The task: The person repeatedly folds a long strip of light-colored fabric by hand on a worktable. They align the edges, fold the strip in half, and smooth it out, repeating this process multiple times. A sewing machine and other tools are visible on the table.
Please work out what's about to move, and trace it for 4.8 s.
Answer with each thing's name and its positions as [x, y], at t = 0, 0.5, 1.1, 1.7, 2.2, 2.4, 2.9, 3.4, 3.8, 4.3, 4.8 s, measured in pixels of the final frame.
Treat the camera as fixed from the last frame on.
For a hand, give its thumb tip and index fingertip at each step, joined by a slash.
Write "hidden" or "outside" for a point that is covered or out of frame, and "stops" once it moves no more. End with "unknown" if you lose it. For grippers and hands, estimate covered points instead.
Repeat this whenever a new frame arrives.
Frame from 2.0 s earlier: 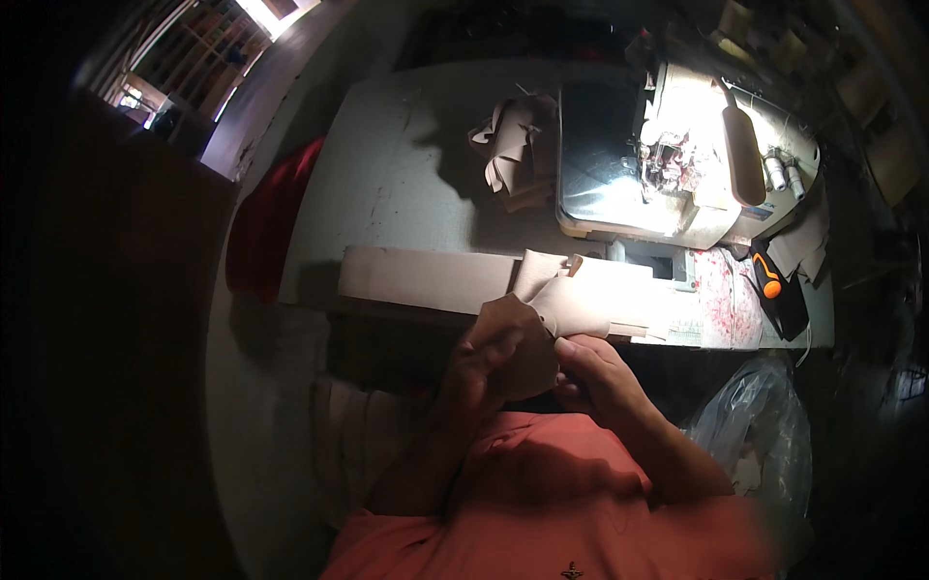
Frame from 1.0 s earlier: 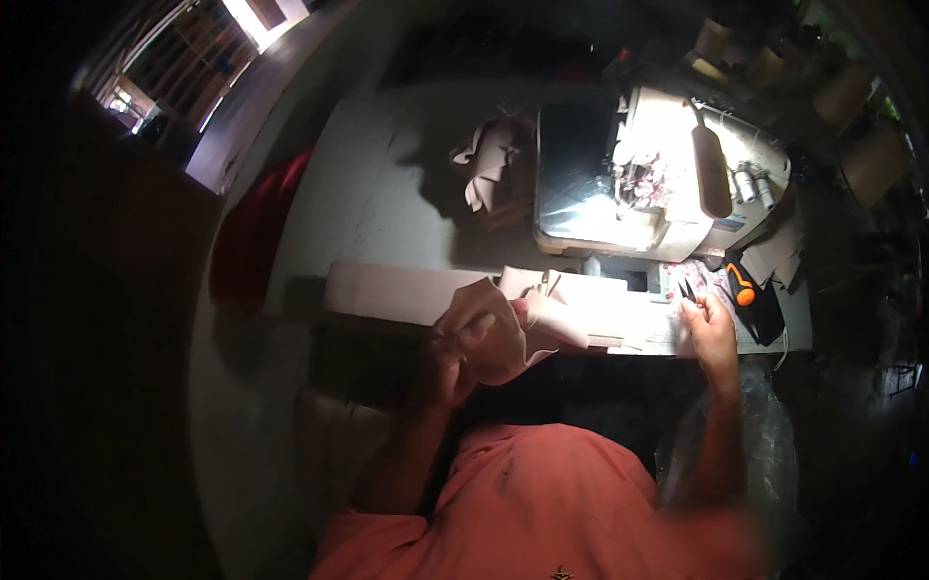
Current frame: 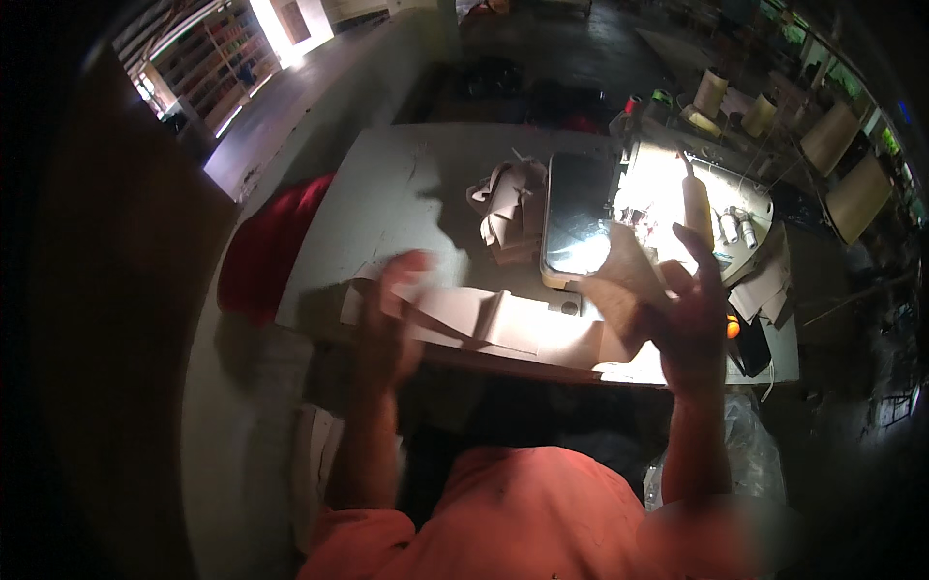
beige fabric strip: [624, 294] [599, 374] [624, 349] [561, 330] [568, 357] [567, 348] [583, 290] [584, 287] [580, 259] [549, 174] [541, 180]
beige fabric strip: [450, 315] [450, 315] [450, 315] [450, 315] [450, 315] [450, 315] [450, 315] [450, 315] [450, 315] [450, 315] [495, 328]
left hand: [431, 292]/[412, 254] [613, 339]/[622, 304] [448, 273]/[487, 224] [556, 310]/[540, 251] [602, 335]/[597, 315] [590, 320]/[578, 319] [610, 265]/[598, 262] [600, 257]/[606, 253] [594, 257]/[602, 246] [544, 203]/[550, 185] [397, 283]/[418, 258]
right hand: [637, 307]/[673, 227] [639, 354]/[633, 305] [766, 392]/[778, 360] [609, 313]/[594, 329] [599, 358]/[597, 338] [596, 357]/[596, 332] [605, 309]/[610, 287] [608, 296]/[604, 283] [612, 293]/[604, 281] [557, 318]/[554, 305] [624, 359]/[622, 356]

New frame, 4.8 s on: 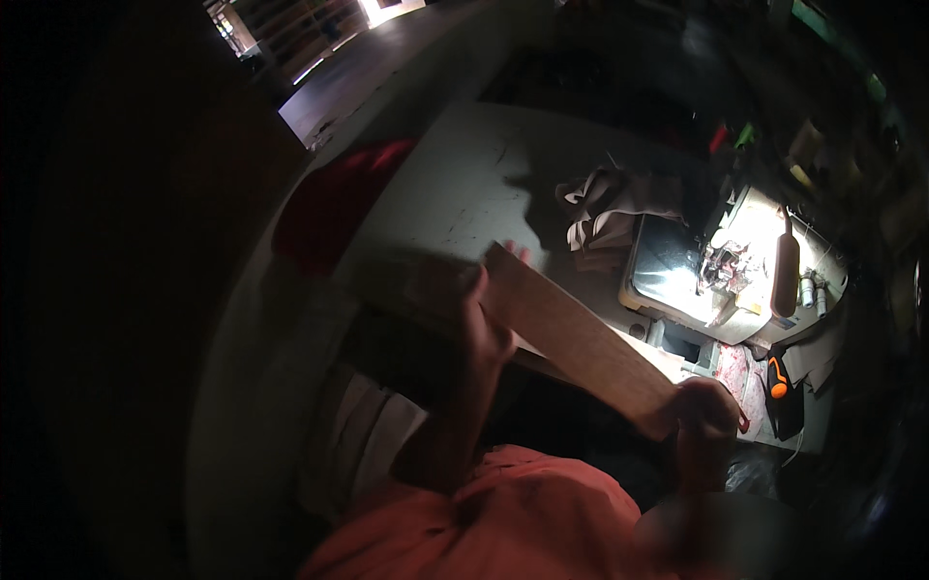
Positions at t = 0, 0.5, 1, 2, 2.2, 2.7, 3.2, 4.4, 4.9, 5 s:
beige fabric strip: [581, 342] [648, 370] [637, 386] [669, 312] [660, 273] [641, 196] stops
beige fabric strip: hidden [635, 345] [635, 345] [635, 345] [635, 345] [635, 345] [571, 327] [671, 368] [667, 347] [677, 322]
left hand: [479, 268]/[503, 247] [627, 379]/[656, 341] [669, 370]/[660, 361] [681, 294]/[688, 285] [667, 300]/[680, 288] [671, 264]/[673, 258] [646, 367]/[640, 367] [660, 349]/[653, 345] [679, 322]/[670, 314] [685, 307]/[685, 293]
right hand: [682, 398]/[680, 394] [688, 362]/[665, 357] [667, 386]/[679, 346] [678, 332]/[675, 319] [682, 327]/[674, 314] [702, 386]/[701, 375] [657, 385]/[657, 380] [655, 388]/[664, 355] [672, 366]/[685, 330] [678, 348]/[689, 321]

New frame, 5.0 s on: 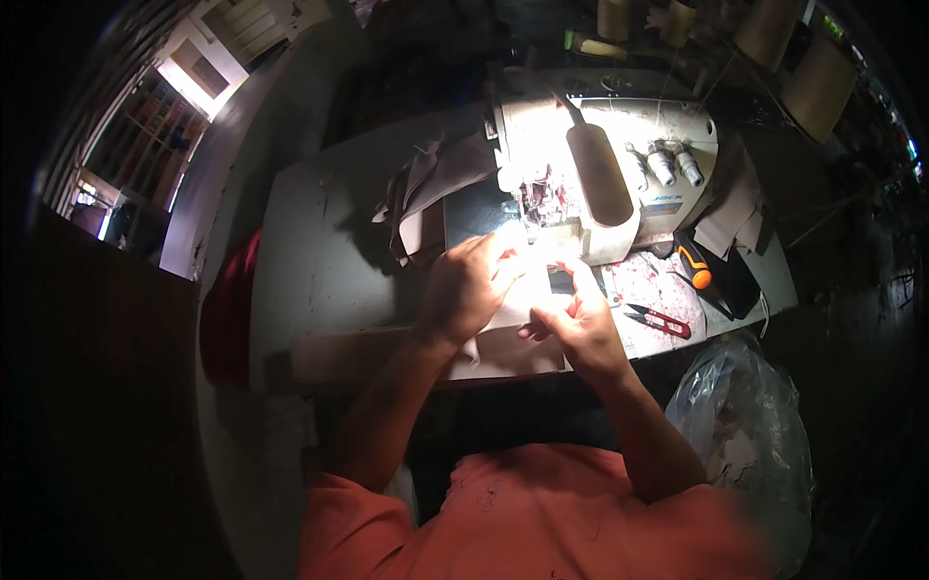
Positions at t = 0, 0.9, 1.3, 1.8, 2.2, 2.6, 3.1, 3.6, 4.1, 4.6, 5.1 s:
beige fabric strip: [518, 287] [466, 186] [441, 178] [441, 178] [441, 178] [441, 178] [441, 178] [441, 178] [441, 178] hidden hidden
beige fabric strip: [363, 357] [363, 357] [363, 357] [422, 354] [424, 347] [493, 344] [514, 349] [523, 278] [502, 240] [444, 177] [444, 177]
beige fabric strip: hidden hidden hidden hidden hidden [365, 355] [365, 355] [365, 355] [365, 355] [365, 355] [435, 345]
left hand: [523, 265]/[516, 251] [484, 230]/[490, 222] [536, 330]/[531, 308] [539, 328]/[538, 321] [397, 376]/[421, 350] [514, 367]/[487, 309] [516, 323]/[515, 317] [506, 275]/[517, 258] [504, 260]/[511, 244] [527, 316]/[521, 301] [531, 326]/[526, 320]
right hand: [539, 308]/[543, 272] [571, 296]/[561, 282] [593, 327]/[585, 317] [558, 340]/[562, 320] [545, 337]/[550, 336] [523, 331]/[511, 338] [530, 354]/[517, 338] [538, 309]/[543, 287] [534, 284]/[526, 270] [604, 333]/[596, 322] [550, 346]/[556, 329]

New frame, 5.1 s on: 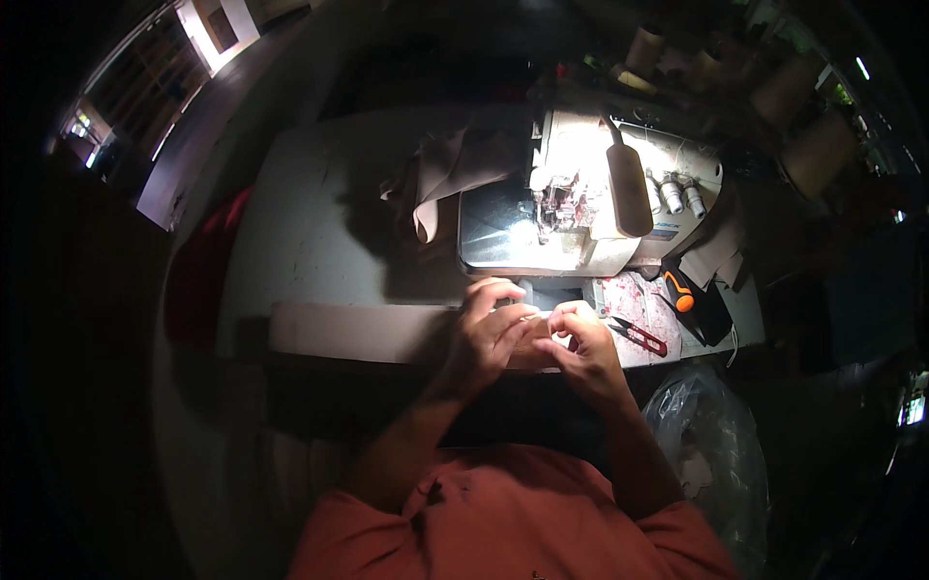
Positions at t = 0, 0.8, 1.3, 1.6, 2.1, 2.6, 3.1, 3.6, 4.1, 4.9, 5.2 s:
beige fabric strip: [414, 333] [479, 307] [571, 361] [602, 376] [548, 339] [515, 355] [490, 318] [506, 296] [517, 269] [481, 179] [464, 188]
left hand: [528, 321]/[524, 315] [287, 302]/[294, 284] [498, 368]/[527, 365] [454, 364]/[472, 350] [514, 364]/[507, 357] [534, 338]/[530, 304] [501, 299]/[499, 273] [514, 265]/[511, 258] [527, 260]/[533, 245] [497, 202]/[495, 185] [471, 327]/[467, 323]
right hand: [542, 344]/[549, 329] [667, 322]/[661, 312] [747, 389]/[762, 365] [773, 417]/[786, 393] [584, 343]/[573, 327] [540, 361]/[526, 346] [532, 336]/[529, 314] [530, 306]/[526, 306] [533, 295]/[528, 279] [587, 317]/[578, 304] [542, 351]/[538, 343]

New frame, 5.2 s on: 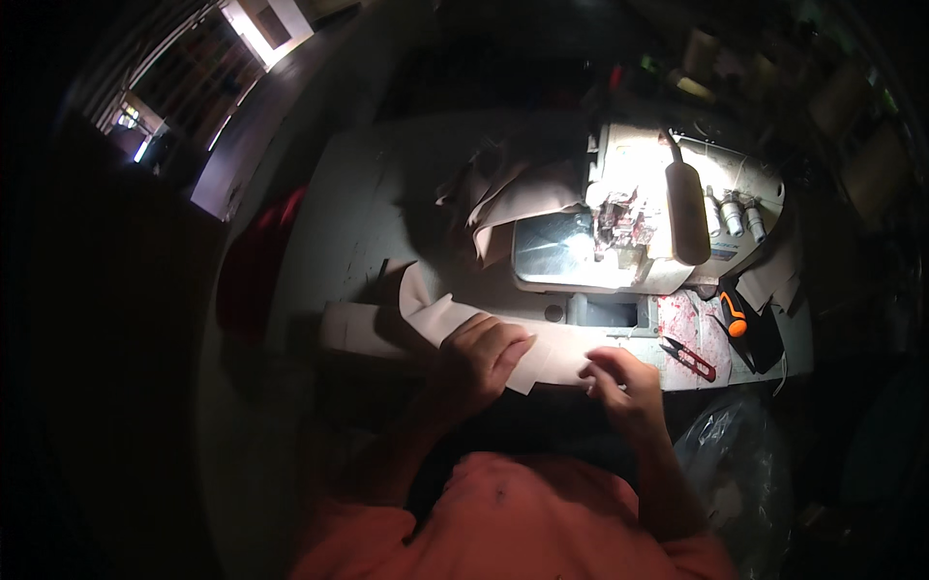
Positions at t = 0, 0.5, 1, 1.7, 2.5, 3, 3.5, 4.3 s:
red thread snips: [690, 360] [690, 360] [690, 360] [690, 360] [609, 388] [594, 389] stops
beige fabric strip: [453, 326] [466, 372] [498, 338] [452, 332] [551, 374] [560, 394] stops
left hand: [522, 340]/[519, 336] [467, 358]/[512, 336] [346, 268]/[359, 244] [420, 287]/[428, 262] [534, 342]/[545, 318] [544, 367]/[556, 342] [545, 369]/[554, 343] [552, 370]/[560, 343]
right hand: [593, 368]/[589, 359] [546, 410]/[558, 402] [685, 391]/[681, 378] [636, 389]/[637, 380] [605, 406]/[602, 393] [609, 390]/[579, 396] [601, 384]/[581, 394] [603, 384]/[585, 397]

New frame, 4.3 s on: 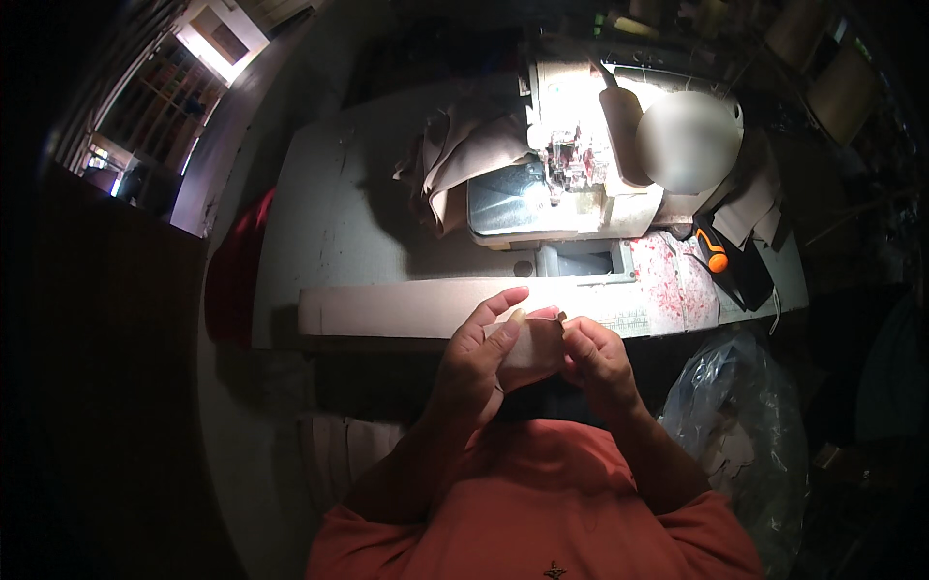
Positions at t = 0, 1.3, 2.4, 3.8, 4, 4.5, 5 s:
red thread snips: [568, 333] [669, 298] stops
beige fabric strip: [533, 349] [418, 344] [424, 335] [483, 299] [485, 284] [537, 233] [537, 212]
left hand: [516, 322]/[524, 295] [271, 271]/[273, 232] [255, 286]/[269, 255] [485, 270]/[483, 264] [485, 248]/[483, 249] [535, 227]/[540, 217] [532, 211]/[537, 194]
right hand: [574, 331]/[559, 348] [551, 406]/[544, 392] [614, 374]/[614, 370] [517, 307]/[512, 275] [522, 308]/[516, 298] [553, 268]/[560, 247] [554, 257]/[548, 240]

